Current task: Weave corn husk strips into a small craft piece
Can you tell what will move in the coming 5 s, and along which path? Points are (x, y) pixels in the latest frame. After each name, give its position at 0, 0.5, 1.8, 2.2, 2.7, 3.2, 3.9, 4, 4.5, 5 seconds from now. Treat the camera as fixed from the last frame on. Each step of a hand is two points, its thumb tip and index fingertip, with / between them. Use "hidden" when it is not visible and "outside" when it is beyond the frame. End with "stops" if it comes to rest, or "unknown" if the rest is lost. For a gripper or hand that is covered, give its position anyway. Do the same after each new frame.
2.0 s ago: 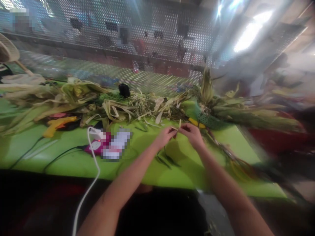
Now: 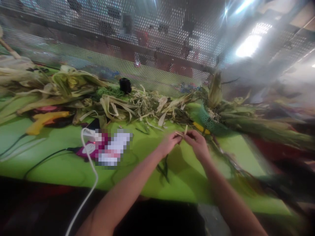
left hand: (183, 137)/(184, 139) (180, 134)/(181, 133) (183, 141)/(181, 143) (183, 137)/(182, 138) (183, 138)/(181, 139) (180, 133)/(179, 134) (179, 134)/(178, 136) (178, 133)/(178, 135) stops

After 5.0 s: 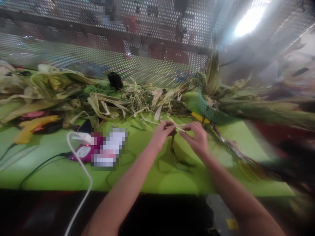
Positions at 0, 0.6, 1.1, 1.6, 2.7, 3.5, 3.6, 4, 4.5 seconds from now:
left hand: (176, 127)/(174, 126) (177, 127)/(175, 127) (175, 127)/(173, 127) (176, 126)/(173, 127) (179, 131)/(177, 131) (179, 129)/(177, 130) stops

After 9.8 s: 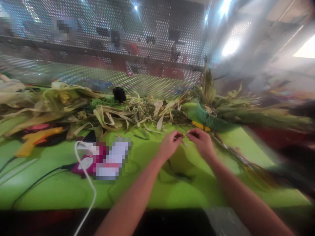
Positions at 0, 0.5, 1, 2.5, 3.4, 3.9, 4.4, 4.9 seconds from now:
small woven corn husk strip piece: (184, 136) (183, 135) (184, 137) (184, 136) (177, 133) (178, 134) stops
left hand: (183, 137)/(184, 138) (183, 136)/(182, 137) (184, 137)/(183, 139) (183, 137)/(183, 137) (178, 134)/(177, 134) stops
right hand: (187, 135)/(187, 134) (186, 136)/(186, 133) (186, 136)/(187, 137) (186, 135)/(187, 133) (179, 131)/(181, 131) (180, 133)/(181, 135) stops

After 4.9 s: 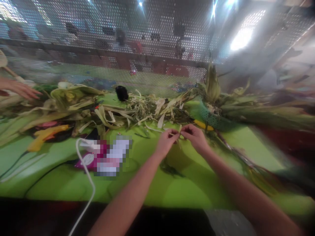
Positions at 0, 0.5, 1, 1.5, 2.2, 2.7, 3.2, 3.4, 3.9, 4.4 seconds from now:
left hand: (180, 134)/(179, 134) (179, 135)/(179, 135) (179, 135)/(179, 135) (179, 135)/(179, 135) (180, 135)/(176, 135) (178, 134)/(175, 133) (177, 132)/(174, 133) (177, 132)/(175, 132) (177, 132)/(174, 128) (177, 133)/(177, 130)

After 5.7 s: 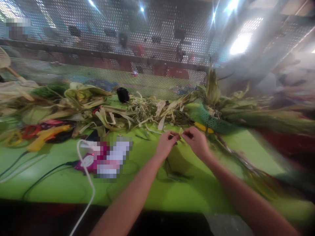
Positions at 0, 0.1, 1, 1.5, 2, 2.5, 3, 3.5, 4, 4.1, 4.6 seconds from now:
small woven corn husk strip piece: (180, 136) (180, 136) (181, 138) (179, 137) (180, 137) (180, 136) (183, 135) (186, 135) (189, 137) (188, 138) (184, 139)
left hand: (180, 136)/(178, 137) (180, 136)/(178, 137) (181, 138)/(180, 139) (181, 136)/(179, 138) (180, 136)/(179, 138) (179, 135)/(178, 137) (182, 137)/(181, 135) (184, 139)/(184, 137) (188, 145)/(187, 145) (185, 141)/(184, 137) (185, 141)/(184, 140)
right hand: (183, 135)/(183, 137) (183, 135)/(183, 137) (183, 135)/(184, 138) (181, 136)/(184, 138) (181, 135)/(184, 138) (181, 136)/(183, 136) (185, 131)/(187, 133) (192, 125)/(195, 130) (192, 126)/(195, 128) (190, 127)/(193, 129) (182, 133)/(188, 136)

